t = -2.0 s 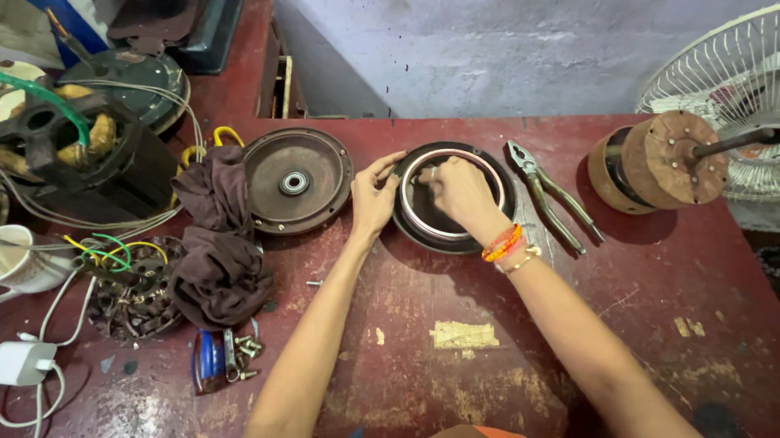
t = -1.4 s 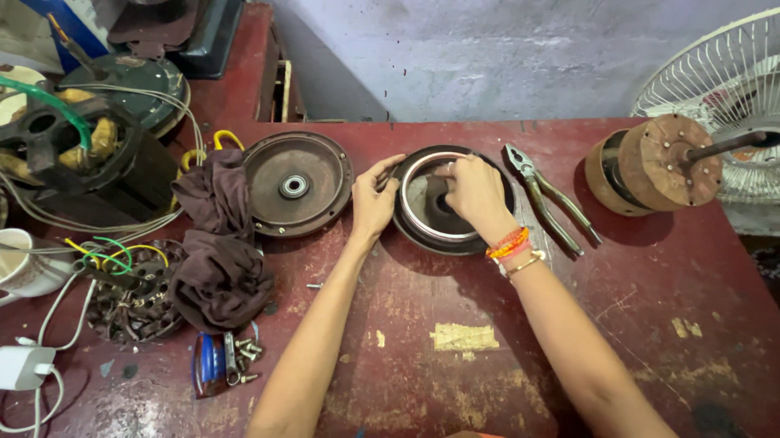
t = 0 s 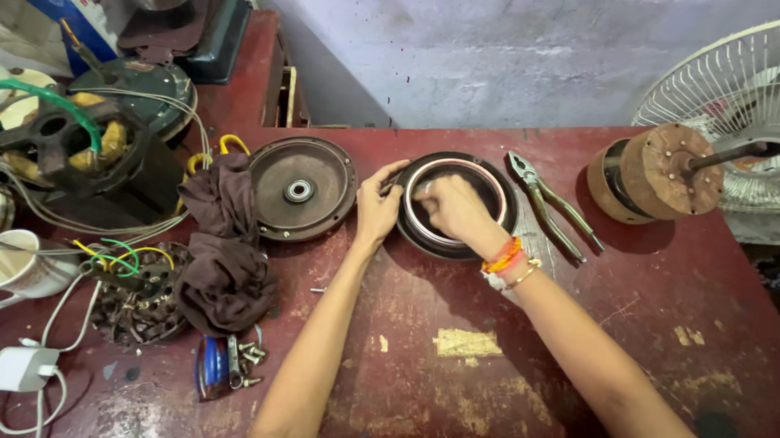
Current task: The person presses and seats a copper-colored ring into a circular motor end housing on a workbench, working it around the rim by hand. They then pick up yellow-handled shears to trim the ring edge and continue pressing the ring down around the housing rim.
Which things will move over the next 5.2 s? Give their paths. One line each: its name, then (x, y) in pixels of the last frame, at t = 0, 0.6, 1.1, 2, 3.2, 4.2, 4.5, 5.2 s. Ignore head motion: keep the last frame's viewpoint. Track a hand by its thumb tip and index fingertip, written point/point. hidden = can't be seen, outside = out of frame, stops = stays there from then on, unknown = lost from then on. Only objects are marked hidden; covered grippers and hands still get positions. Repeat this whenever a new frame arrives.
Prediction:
small piece of sandpaper: (422, 192) (426, 189) (425, 188) (436, 181) (429, 186) stops

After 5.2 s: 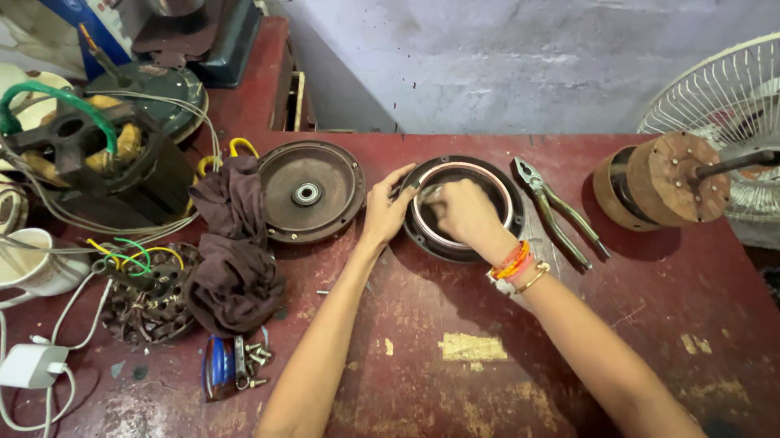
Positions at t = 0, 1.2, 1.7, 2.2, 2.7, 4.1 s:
small piece of sandpaper: (430, 195) (441, 182) (439, 184) (435, 186) (440, 186) (451, 180)
right hand: (448, 211)/(431, 201) (450, 200)/(435, 189) (449, 197)/(433, 188) (449, 200)/(432, 194) (449, 200)/(434, 196) (456, 195)/(453, 192)

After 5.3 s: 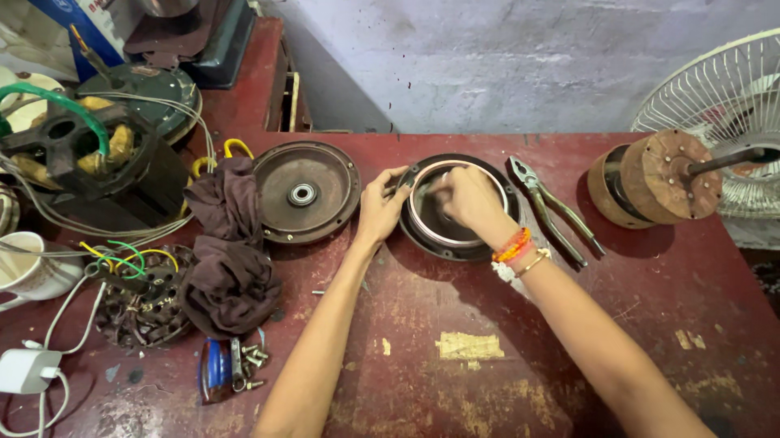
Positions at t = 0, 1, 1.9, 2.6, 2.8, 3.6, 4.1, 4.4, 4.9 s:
right hand: (441, 196)/(430, 193) (444, 198)/(432, 193) (448, 195)/(434, 186) (438, 211)/(419, 207) (448, 207)/(428, 199) (445, 200)/(427, 194) stops

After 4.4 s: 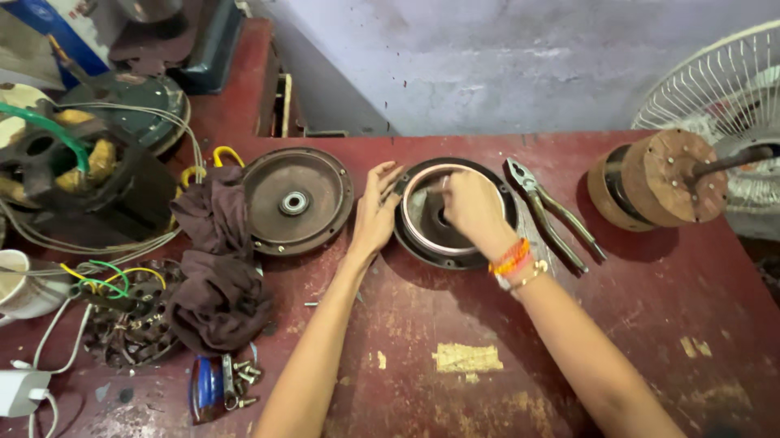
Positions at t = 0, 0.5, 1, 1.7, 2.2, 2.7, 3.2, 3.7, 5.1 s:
small piece of sandpaper: (440, 184) (445, 184) (421, 198) (422, 194) (421, 203) (440, 187) (446, 181) (431, 192) (433, 184)
right hand: (448, 196)/(430, 189) (450, 200)/(428, 192) (431, 215)/(416, 206) (442, 206)/(422, 196) (436, 217)/(416, 214) (455, 207)/(432, 196) (455, 199)/(438, 187) (446, 210)/(425, 201) (447, 202)/(426, 193)

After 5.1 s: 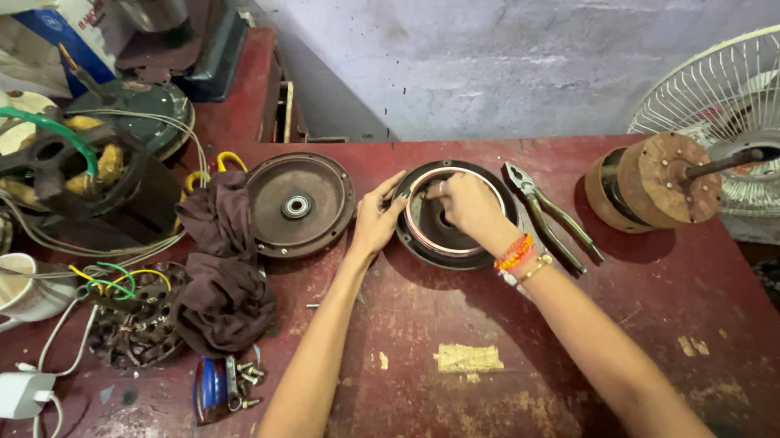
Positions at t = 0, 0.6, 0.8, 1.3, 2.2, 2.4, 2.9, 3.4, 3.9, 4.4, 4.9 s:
small piece of sandpaper: (433, 189) (441, 183) (432, 195) (445, 183) (422, 196) (418, 199) (425, 195) (432, 192) (437, 188) (437, 188) (433, 184)

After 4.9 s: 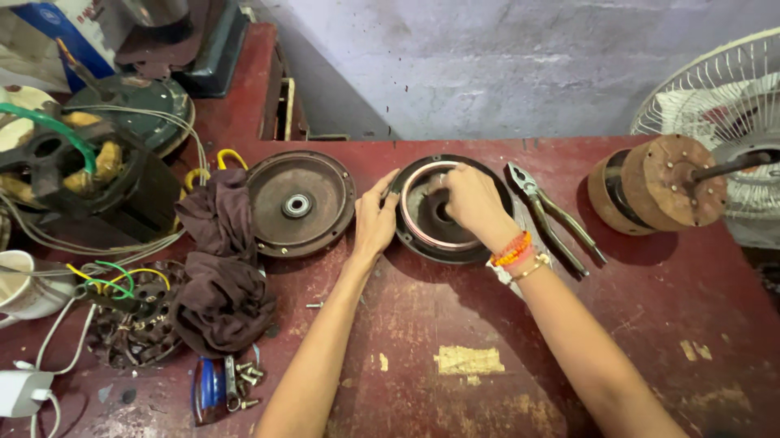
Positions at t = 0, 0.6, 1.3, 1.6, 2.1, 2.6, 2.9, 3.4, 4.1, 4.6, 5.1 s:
small piece of sandpaper: (434, 183) (419, 191) (420, 197) (425, 186) (425, 180) (449, 180) (420, 193) (440, 183) (430, 176) (426, 178) hidden
left hand: (395, 190)/(396, 171) (394, 190)/(395, 173) (395, 189)/(397, 170) (395, 186)/(396, 165) (394, 178)/(398, 159) (401, 182)/(406, 164) (395, 185)/(400, 165) (385, 185)/(392, 163) (393, 185)/(398, 163) (400, 184)/(398, 152) (405, 188)/(397, 150)
right hand: (451, 204)/(428, 193) (430, 205)/(417, 199) (438, 209)/(415, 202) (439, 197)/(420, 191) (434, 193)/(420, 184) (443, 192)/(448, 185) (428, 203)/(416, 196) (441, 193)/(427, 183) (445, 191)/(423, 178) (436, 194)/(420, 182) (447, 196)/(439, 180)

